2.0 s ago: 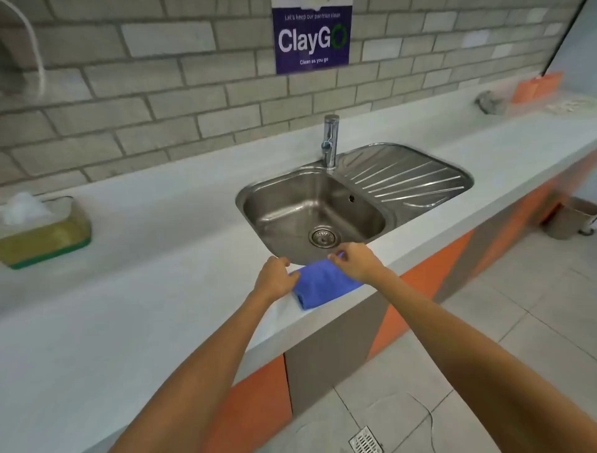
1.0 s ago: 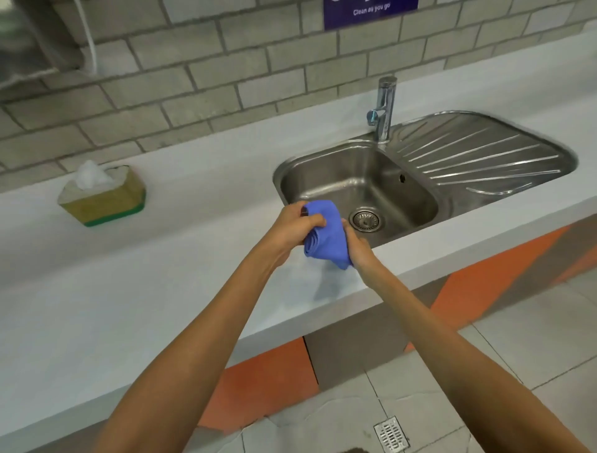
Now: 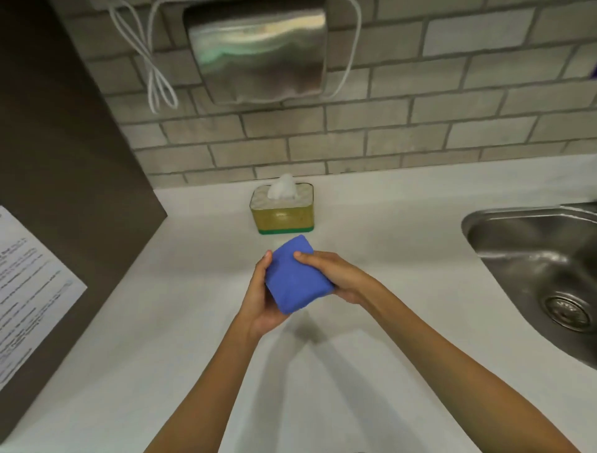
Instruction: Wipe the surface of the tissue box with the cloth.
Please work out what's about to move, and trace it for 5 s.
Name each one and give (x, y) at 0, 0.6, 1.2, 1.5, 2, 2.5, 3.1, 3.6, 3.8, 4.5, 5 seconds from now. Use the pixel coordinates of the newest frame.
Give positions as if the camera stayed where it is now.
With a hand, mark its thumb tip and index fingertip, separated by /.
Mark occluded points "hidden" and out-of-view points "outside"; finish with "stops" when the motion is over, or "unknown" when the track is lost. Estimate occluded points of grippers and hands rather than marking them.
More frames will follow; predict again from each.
blue cloth: (297, 276) (225, 239) (247, 209) (244, 227) (238, 273) (240, 263) (241, 251) (261, 251) (260, 252) (267, 262) (280, 260)
yellow and green tissue box: (283, 208) (283, 208) (285, 209) (287, 229) (290, 275) (293, 270) (296, 269) (303, 269) (304, 270) (300, 267) (298, 269)
left hand: (279, 251)/(306, 256) (223, 235)/(226, 233) (255, 206)/(246, 209) (252, 223)/(246, 226) (243, 253)/(240, 262) (248, 241)/(243, 254) (247, 249)/(236, 246) (271, 246)/(247, 234) (272, 250)/(248, 234) (291, 269)/(265, 241) (301, 265)/(296, 248)
right hand: (294, 253)/(290, 260) (313, 198)/(316, 206) (309, 202)/(309, 205) (314, 219)/(315, 223) (330, 251)/(325, 262) (324, 246)/(330, 248) (319, 246)/(321, 238) (315, 246)/(320, 236) (319, 245)/(324, 237) stops

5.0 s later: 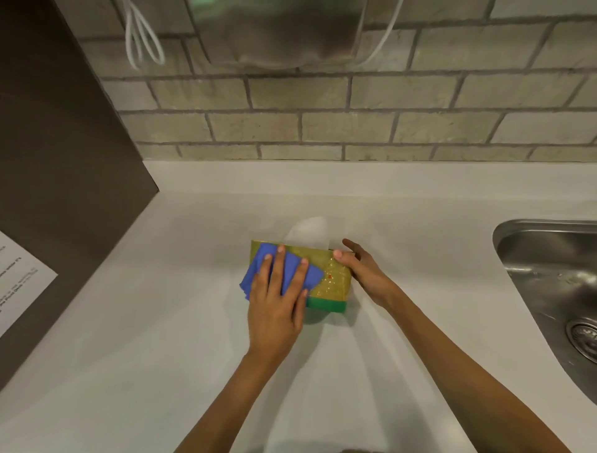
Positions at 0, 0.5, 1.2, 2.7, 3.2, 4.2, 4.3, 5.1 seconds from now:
blue cloth: (280, 273) (284, 269) (262, 262) (249, 259) (256, 296) (248, 271) (247, 268) (250, 225)
yellow and green tissue box: (301, 276) (299, 273) (295, 265) (301, 259) (299, 257) (305, 272) (306, 270) (305, 260)
left hand: (305, 283)/(301, 258) (309, 279)/(300, 257) (273, 261)/(257, 248) (257, 254)/(252, 248) (250, 273)/(249, 276) (262, 243)/(251, 255) (263, 240)/(250, 253) (250, 220)/(254, 222)
right hand: (328, 254)/(339, 241) (326, 254)/(341, 236) (310, 260)/(338, 227) (299, 295)/(307, 271) (345, 225)/(340, 228) (354, 243)/(349, 258) (354, 239)/(355, 251) (346, 236)/(327, 242)

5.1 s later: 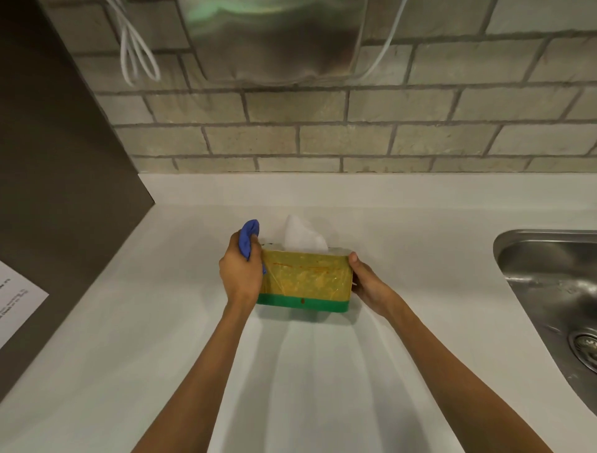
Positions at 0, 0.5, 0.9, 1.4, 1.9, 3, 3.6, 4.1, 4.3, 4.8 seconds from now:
blue cloth: (249, 240) (258, 251) (272, 258) (283, 269) (295, 283) (322, 276) (316, 270) (302, 282) (281, 275) (260, 286)
yellow and green tissue box: (305, 276) (307, 279) (307, 276) (304, 271) (307, 272) (307, 268) (309, 269) (304, 259) (300, 261) (295, 264)
left hand: (249, 236)/(253, 237) (269, 247)/(261, 226) (291, 259)/(281, 236) (303, 268)/(299, 248) (318, 288)/(316, 267) (347, 285)/(345, 264) (339, 271)/(328, 248) (329, 277)/(299, 258) (300, 271)/(270, 255) (262, 258)/(258, 266)
right hand: (348, 254)/(327, 257) (343, 257)/(329, 258) (332, 253)/(326, 261) (337, 251)/(329, 261) (339, 250)/(331, 261) (342, 253)/(334, 265) (340, 255)/(338, 265) (320, 264)/(328, 256) (336, 247)/(339, 246) (329, 277)/(326, 265)

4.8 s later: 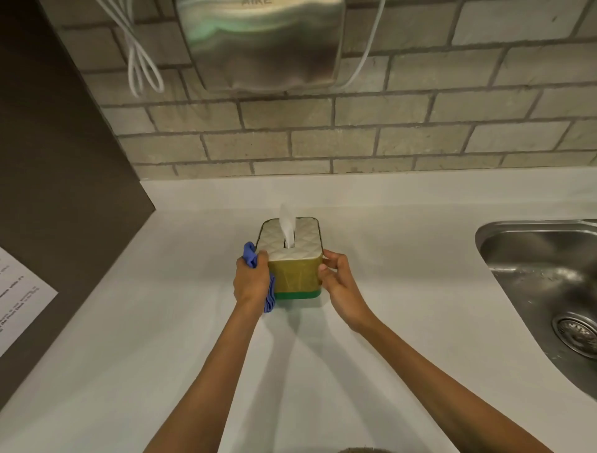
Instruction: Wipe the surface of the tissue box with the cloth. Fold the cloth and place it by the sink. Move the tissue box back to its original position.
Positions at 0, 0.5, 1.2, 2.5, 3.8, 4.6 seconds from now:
blue cloth: (258, 274) (249, 261) (264, 343) outside outside hidden
yellow and green tissue box: (291, 258) (300, 257) (299, 257) (299, 257) (299, 257) (294, 241)
left hand: (260, 250)/(256, 259) (249, 249)/(247, 253) (241, 302)/(280, 316) outside/(593, 411) (317, 306)/(314, 303) (260, 240)/(269, 245)
right hand: (321, 264)/(319, 253) (295, 295)/(304, 275) (273, 358)/(262, 326) outside (418, 281)/(413, 272) (332, 224)/(329, 230)

